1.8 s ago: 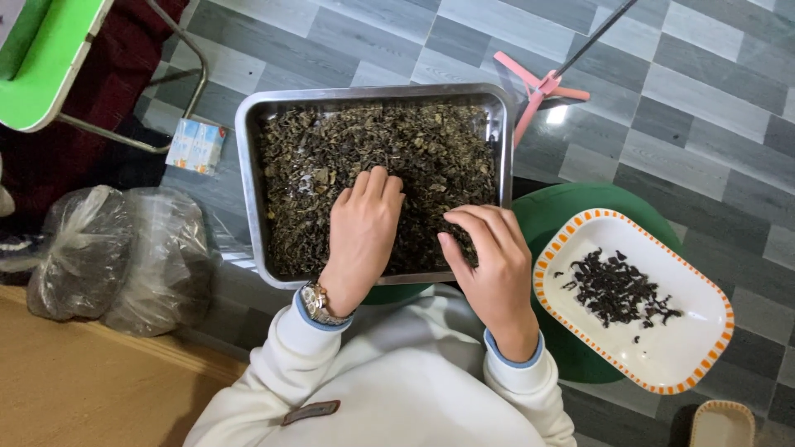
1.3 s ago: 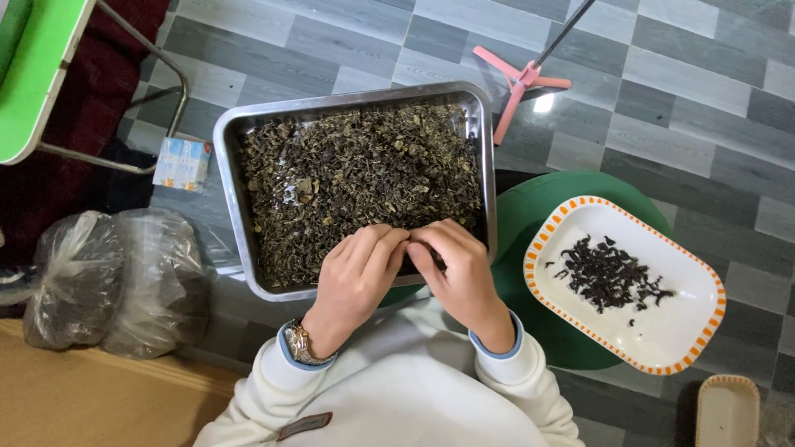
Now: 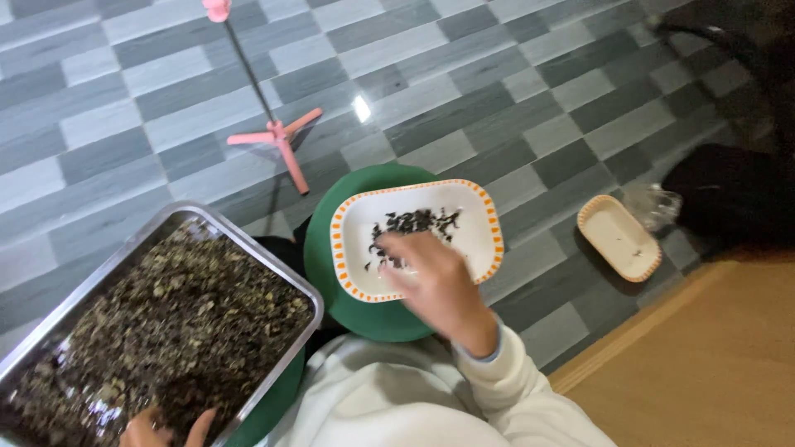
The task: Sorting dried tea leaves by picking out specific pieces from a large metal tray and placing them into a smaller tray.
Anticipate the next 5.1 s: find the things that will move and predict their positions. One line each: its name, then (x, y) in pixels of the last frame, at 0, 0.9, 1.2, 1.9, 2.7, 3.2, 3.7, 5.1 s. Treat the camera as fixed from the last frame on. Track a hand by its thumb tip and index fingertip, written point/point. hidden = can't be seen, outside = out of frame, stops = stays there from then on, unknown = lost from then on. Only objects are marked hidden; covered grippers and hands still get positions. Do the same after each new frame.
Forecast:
clump of dried tea leaves: hidden (192, 383) (181, 387) (155, 381) (143, 384) hidden hidden hidden
small dark tea leaf piece: hidden hidden hidden hidden hidden (170, 376) (187, 353) hidden
left hand: (213, 409)/(157, 411) (201, 401)/(158, 382) (188, 403)/(145, 377) (156, 401)/(124, 372) (138, 409)/(102, 379) (154, 399)/(119, 374) (145, 395)/(100, 374) (159, 375)/(150, 384)
right hand: (378, 269)/(377, 247) (234, 382)/(200, 358) (208, 385)/(187, 364) (194, 376)/(160, 361) (176, 376)/(151, 362) (173, 373)/(165, 371) (188, 370)/(200, 356) (449, 231)/(443, 220)

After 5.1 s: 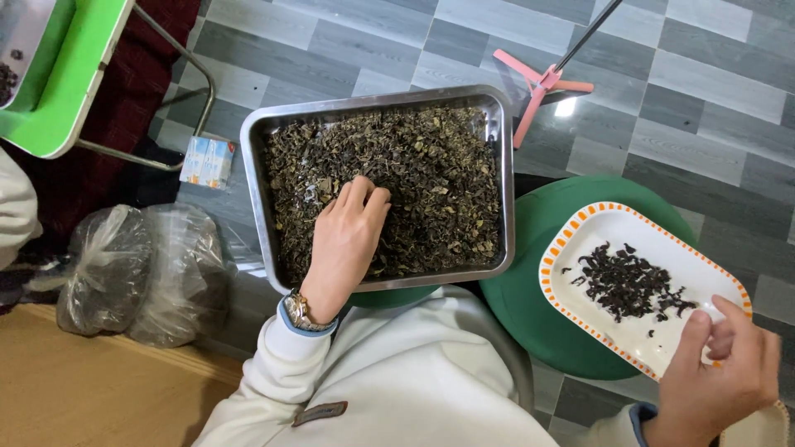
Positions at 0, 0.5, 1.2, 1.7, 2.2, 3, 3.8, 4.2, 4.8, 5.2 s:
left hand: (385, 202)/(379, 204) (397, 224)/(402, 228) (380, 226)/(387, 224) (318, 159)/(316, 146) (290, 163)/(321, 152) (370, 209)/(380, 207) (434, 250)/(439, 254) (426, 248)/(437, 250) (425, 262)/(419, 251) (368, 262)/(333, 240)
right hand: (707, 313)/(712, 299) (448, 254)/(450, 238) (464, 249)/(462, 248) (641, 275)/(652, 266) (612, 273)/(614, 264) (507, 270)/(508, 258) (449, 248)/(439, 252) (439, 247)/(426, 249) (455, 259)/(449, 258) (697, 278)/(686, 282)

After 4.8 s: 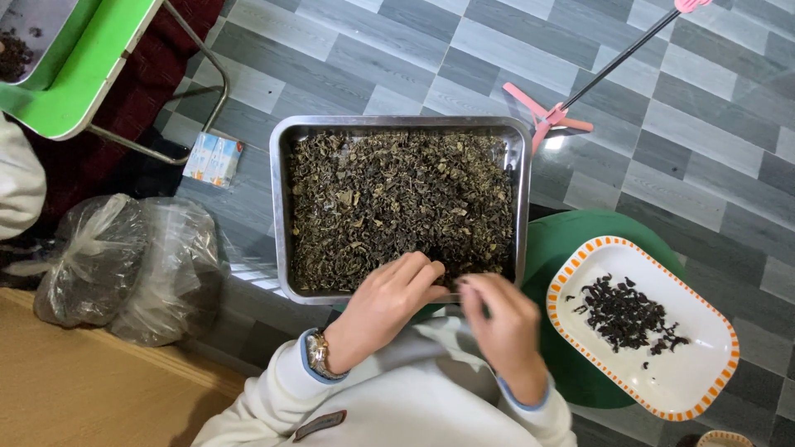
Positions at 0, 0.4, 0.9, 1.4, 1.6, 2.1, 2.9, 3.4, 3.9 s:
clump of dried tea leaves: hidden hidden hidden (404, 254) (404, 249) (406, 237) (408, 238) (409, 239) (417, 242)
left hand: (443, 286)/(438, 274) (380, 280)/(349, 255) (392, 275)/(369, 247) (393, 269)/(388, 228) (396, 267)/(394, 219) (403, 257)/(401, 210) (402, 252)/(399, 211) (402, 253)/(400, 212) (407, 249)/(415, 224)
right hand: (470, 285)/(464, 283) (690, 320)/(680, 323) (486, 300)/(496, 279) (406, 281)/(424, 240) (402, 279)/(421, 233) (409, 261)/(418, 225) (425, 248)/(426, 235) stops

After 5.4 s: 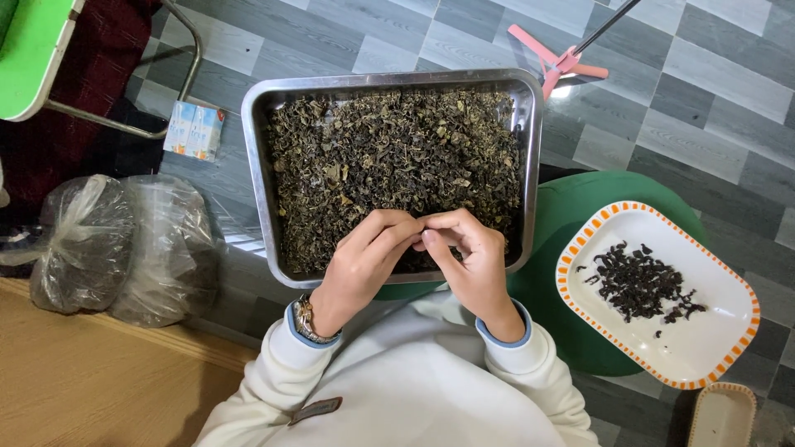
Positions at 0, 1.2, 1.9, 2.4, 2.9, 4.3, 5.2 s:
left hand: (410, 219)/(417, 216) (440, 238)/(454, 233) (508, 313)/(523, 305) (512, 316)/(530, 309) (429, 255)/(417, 253) (395, 212)/(382, 158) (388, 204)/(391, 183)
right hand: (427, 232)/(423, 227) (528, 268)/(533, 273) (519, 309)/(521, 301) (511, 305)/(507, 306) (660, 292)/(702, 279) (408, 211)/(404, 163) (417, 201)/(403, 170)

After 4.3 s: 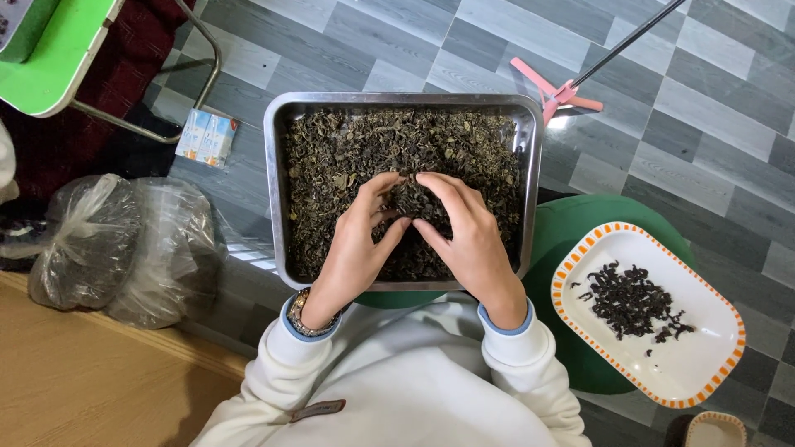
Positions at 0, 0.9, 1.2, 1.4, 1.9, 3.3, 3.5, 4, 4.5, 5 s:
clump of dried tea leaves: (409, 197) (410, 202) (410, 204) (410, 205) (411, 208) (398, 214) (404, 214) hidden hidden hidden
left hand: (405, 219)/(396, 168) (399, 212)/(404, 191) (401, 209)/(405, 196) (402, 210)/(404, 197) (405, 212)/(407, 203) (399, 221)/(400, 208) (398, 222)/(400, 211) (400, 221)/(404, 210) (429, 232)/(428, 237) (432, 254)/(428, 260)
right hand: (417, 219)/(417, 174) (426, 210)/(416, 180) (422, 211)/(414, 185) (420, 211)/(413, 190) (419, 210)/(410, 197) (410, 217)/(405, 208) (418, 212)/(412, 205) (428, 224)/(418, 204) (438, 238)/(429, 221) (439, 254)/(428, 251)

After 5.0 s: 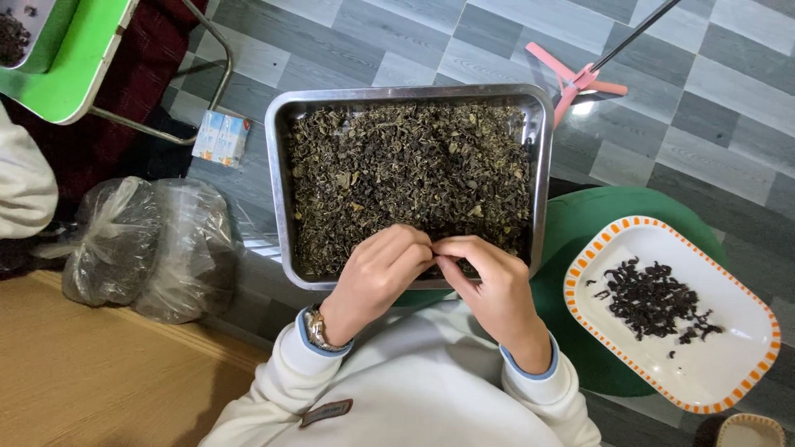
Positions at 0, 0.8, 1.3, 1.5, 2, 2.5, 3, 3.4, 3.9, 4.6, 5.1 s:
left hand: (436, 250)/(431, 257) (442, 265)/(449, 269) (440, 260)/(437, 268) (444, 266)/(444, 266) (365, 194)/(361, 179) (368, 196)/(365, 184) (369, 194)/(367, 193) (440, 252)/(444, 248) (440, 251)/(437, 243) (400, 223)/(396, 218) (394, 223)/(397, 215)
right hand: (442, 251)/(431, 248) (455, 262)/(447, 258) (445, 261)/(443, 255) (452, 263)/(449, 261) (678, 292)/(682, 290) (686, 295)/(689, 294) (648, 286)/(645, 281) (492, 273)/(490, 266) (476, 260)/(471, 261) (665, 287)/(664, 276) (504, 268)/(500, 259)

